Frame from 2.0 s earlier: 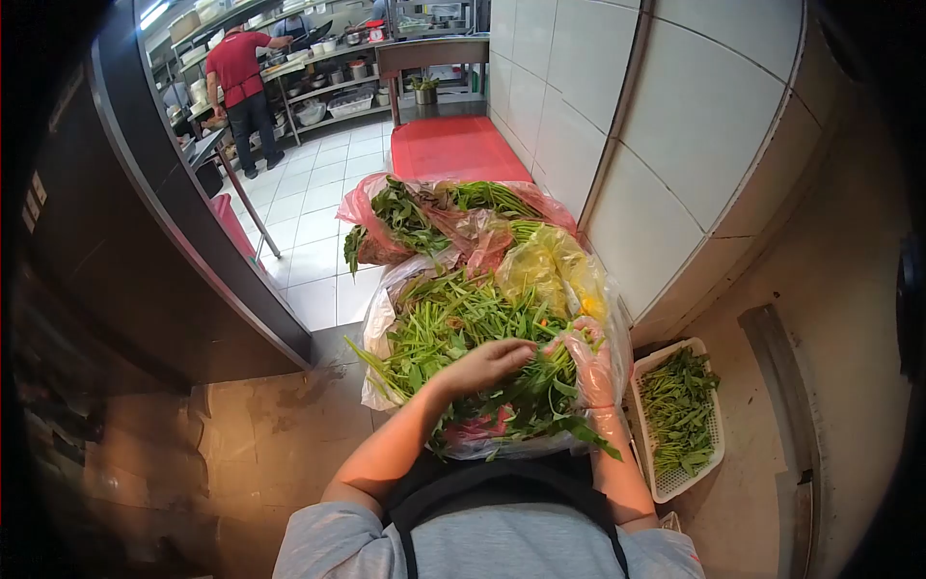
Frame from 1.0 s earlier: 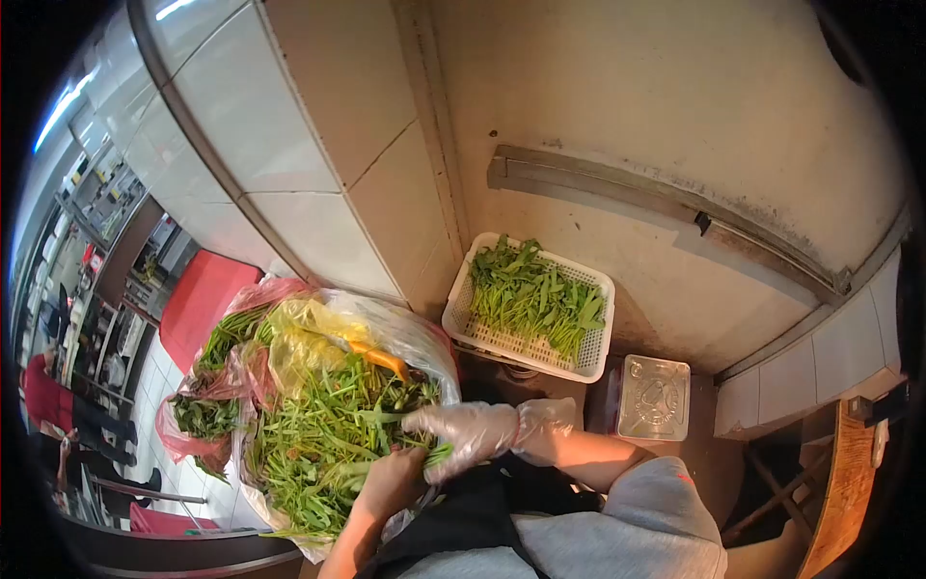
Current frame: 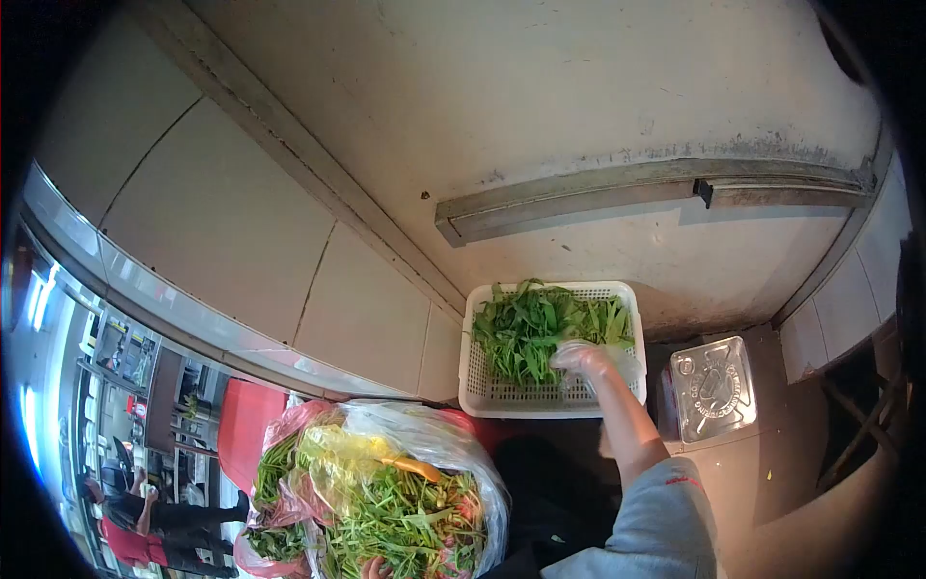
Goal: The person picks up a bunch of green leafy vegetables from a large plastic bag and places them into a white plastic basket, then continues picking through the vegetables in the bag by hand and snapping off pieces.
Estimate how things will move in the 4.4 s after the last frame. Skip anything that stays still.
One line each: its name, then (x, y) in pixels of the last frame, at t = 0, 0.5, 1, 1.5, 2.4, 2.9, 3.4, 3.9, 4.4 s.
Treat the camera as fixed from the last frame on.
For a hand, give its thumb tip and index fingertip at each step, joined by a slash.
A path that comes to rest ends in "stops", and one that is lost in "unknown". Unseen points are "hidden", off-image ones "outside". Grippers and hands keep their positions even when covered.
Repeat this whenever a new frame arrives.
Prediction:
left hand: outside/(377, 557) outside/(394, 560) outside/(403, 559) outside/(416, 567) outside/(433, 574) outside/(442, 574) outside/(442, 576) outside/(445, 575) outside
right hand: (549, 362)/(556, 362) (549, 367)/(546, 366) (527, 354)/(548, 322) (565, 356)/(572, 334) (541, 359)/(554, 345) (521, 353)/(545, 324) (534, 360)/(548, 328) (562, 360)/(570, 331) (585, 354)/(578, 347)

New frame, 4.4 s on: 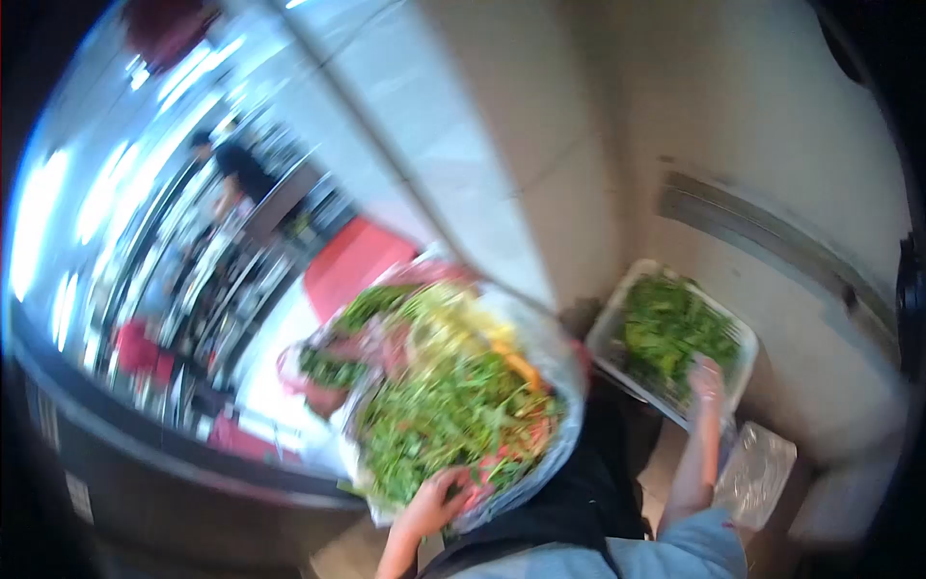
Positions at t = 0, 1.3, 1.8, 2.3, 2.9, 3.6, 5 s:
leafy green stalk: hidden (324, 430) (299, 451) (259, 418) (293, 422) (298, 422) (434, 420)
left hand: (471, 493)/(469, 474) (312, 426)/(304, 416) (271, 436)/(265, 438) (247, 447)/(237, 457) (245, 450)/(250, 460) (255, 455)/(259, 465) (408, 439)/(389, 443)
right hand: (697, 368)/(695, 360) (508, 425)/(507, 405) (434, 461)/(430, 449) (418, 470)/(409, 464) (351, 415)/(337, 410) (343, 412)/(340, 404) (474, 379)/(466, 381)

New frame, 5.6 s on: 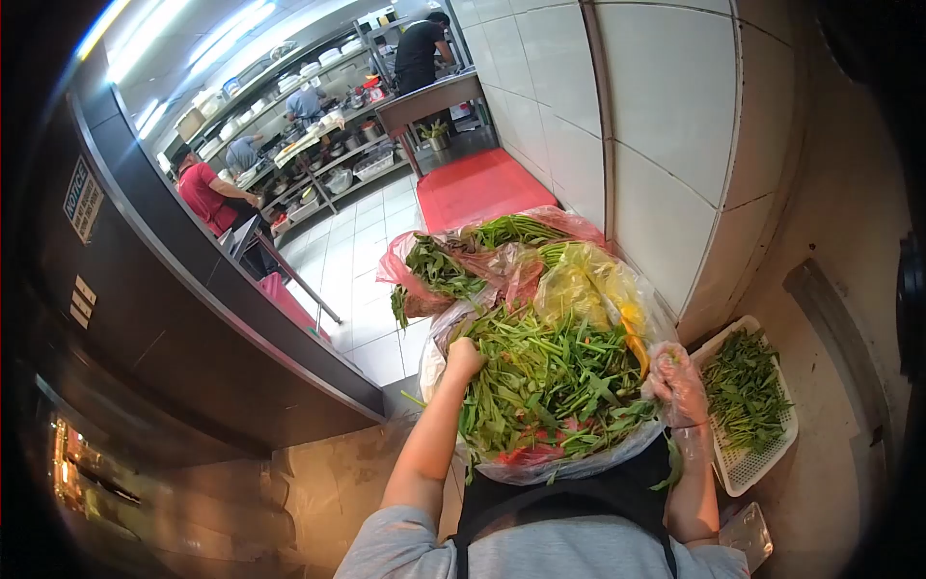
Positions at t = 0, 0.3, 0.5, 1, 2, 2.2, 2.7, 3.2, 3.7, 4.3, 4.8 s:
leafy green stalk: hidden (485, 359) (490, 352) (495, 335) (493, 337) (490, 332) (542, 335) (619, 358) hidden hidden hidden
leafy green stalk: hidden hidden hidden hidden hidden hidden hidden hidden hidden (480, 355) (501, 338)
handful of leafy green tips: (668, 420) (645, 422) (627, 428) (583, 394) (591, 384) (617, 356) (573, 385) (619, 395) (643, 404) (636, 416) (581, 378)
left hand: (487, 355)/(474, 349) (466, 327)/(464, 328) (447, 315)/(445, 319) (434, 312)/(437, 316) (456, 320)/(458, 324) (454, 314)/(454, 319) (540, 326)/(535, 331) (604, 333)/(601, 327) (412, 379)/(392, 380) (403, 325)/(405, 322) (435, 328)/(435, 327)
right hand: (664, 358)/(657, 353) (627, 368)/(624, 364) (594, 378)/(589, 380) (562, 363)/(554, 338) (600, 315)/(591, 313) (627, 295)/(620, 297) (556, 352)/(550, 337) (662, 323)/(655, 328) (688, 334)/(675, 331) (619, 369)/(615, 358) (557, 356)/(553, 332)

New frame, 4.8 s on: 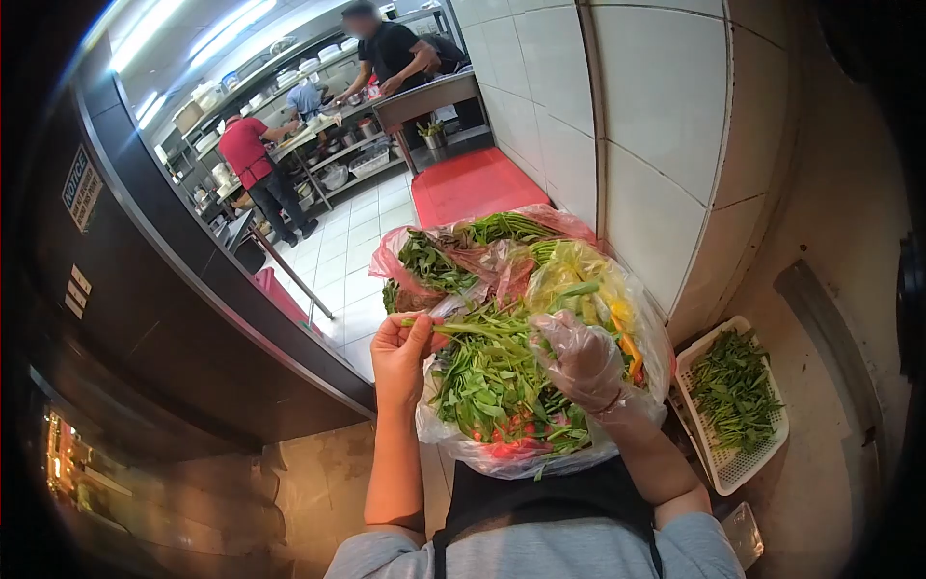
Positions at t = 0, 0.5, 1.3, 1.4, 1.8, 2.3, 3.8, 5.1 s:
leafy green stalk: (489, 329) (525, 358) (508, 343) (507, 343) (502, 347) (559, 343) hidden hidden
leafy green stalk: hidden hidden hidden hidden hidden hidden (461, 378) (488, 303)
handful of leafy green tips: (567, 369) (583, 369) (588, 393) (590, 393) (588, 355) (573, 390) (641, 399) (580, 361)
left hand: (424, 317)/(424, 316) (491, 366)/(498, 357) (464, 338)/(466, 345) (465, 339)/(466, 347) (480, 342)/(476, 345) (545, 324)/(544, 328) (442, 340)/(436, 335) (436, 291)/(432, 283)
right hand: (545, 347)/(540, 324) (568, 341)/(563, 318) (558, 339)/(556, 336) (561, 335)/(558, 332) (537, 364)/(523, 340) (574, 329)/(569, 323) (648, 327)/(646, 325) (537, 322)/(533, 305)

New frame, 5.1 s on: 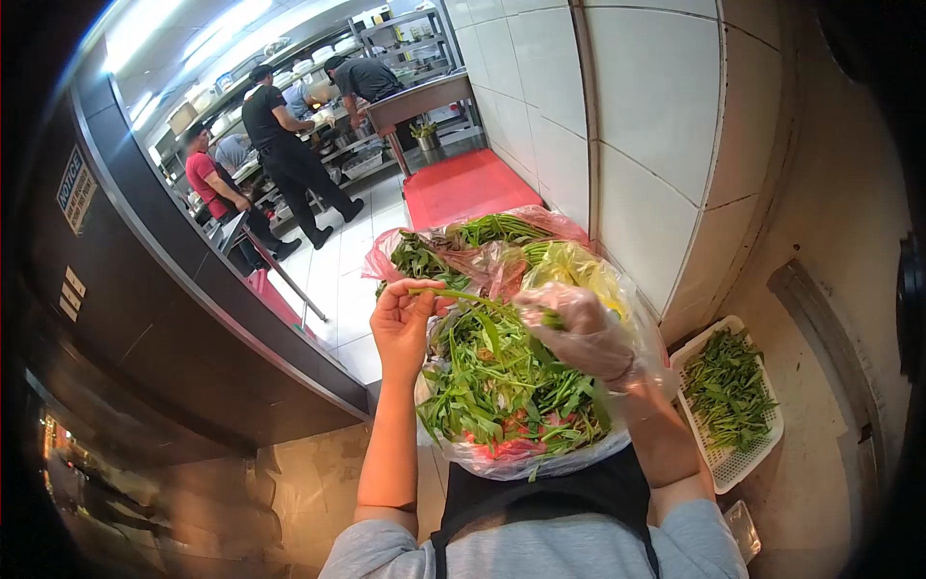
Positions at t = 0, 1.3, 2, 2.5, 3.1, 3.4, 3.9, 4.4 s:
leafy green stalk: hidden hidden (463, 352) (457, 309) (480, 310) (485, 349) hidden hidden
handful of leafy green tips: (573, 362) (577, 401) (574, 394) (571, 380) (543, 364) (568, 370) (563, 428) (573, 403)
left hand: (428, 293)/(424, 284) (460, 322)/(449, 313) (432, 311)/(431, 309) (390, 288)/(395, 291) (430, 299)/(435, 302) (437, 324)/(439, 323) (493, 348)/(482, 338) (447, 353)/(439, 343)
right hand: (529, 323)/(525, 307) (547, 338)/(542, 333) (549, 353)/(549, 349) (543, 335)/(541, 327) (512, 327)/(516, 319) (570, 301)/(566, 301) (557, 362)/(552, 364) (569, 357)/(564, 348)

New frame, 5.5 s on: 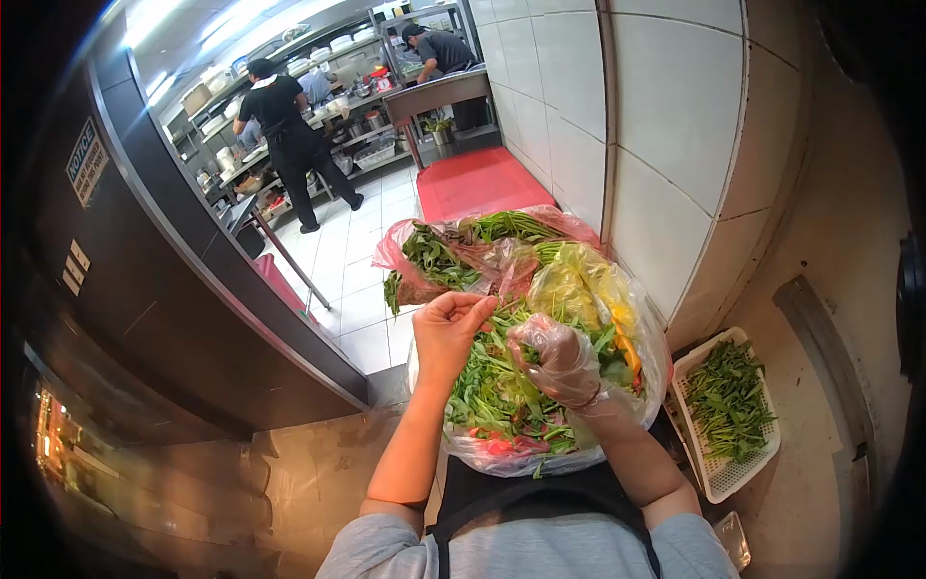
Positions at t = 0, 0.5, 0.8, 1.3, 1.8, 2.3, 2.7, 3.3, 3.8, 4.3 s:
leafy green stalk: (503, 330) (527, 337) (553, 354) hidden hidden hidden hidden hidden hidden hidden
leafy green stalk: hidden hidden hidden hidden (490, 325) (510, 329) (523, 319) (583, 330) hidden hidden
handful of leafy green tips: (579, 369) (556, 376) (574, 378) (581, 399) (587, 397) (585, 380) (586, 362) (590, 375) (605, 393) (602, 397)
left hand: (491, 300)/(486, 301) (511, 311)/(504, 310) (534, 348)/(527, 343) (528, 369)/(533, 355) (471, 299)/(467, 294) (491, 300)/(484, 299) (514, 309)/(508, 307) (558, 316)/(552, 292) (466, 358)/(451, 354) (457, 324)/(451, 316)
right hand: (514, 348)/(518, 339) (542, 329)/(540, 327) (570, 325)/(563, 324) (595, 339)/(582, 346) (584, 349)/(580, 342) (556, 342)/(556, 337) (530, 332)/(532, 318) (630, 310)/(626, 308) (622, 333)/(622, 335) (609, 338)/(610, 338)

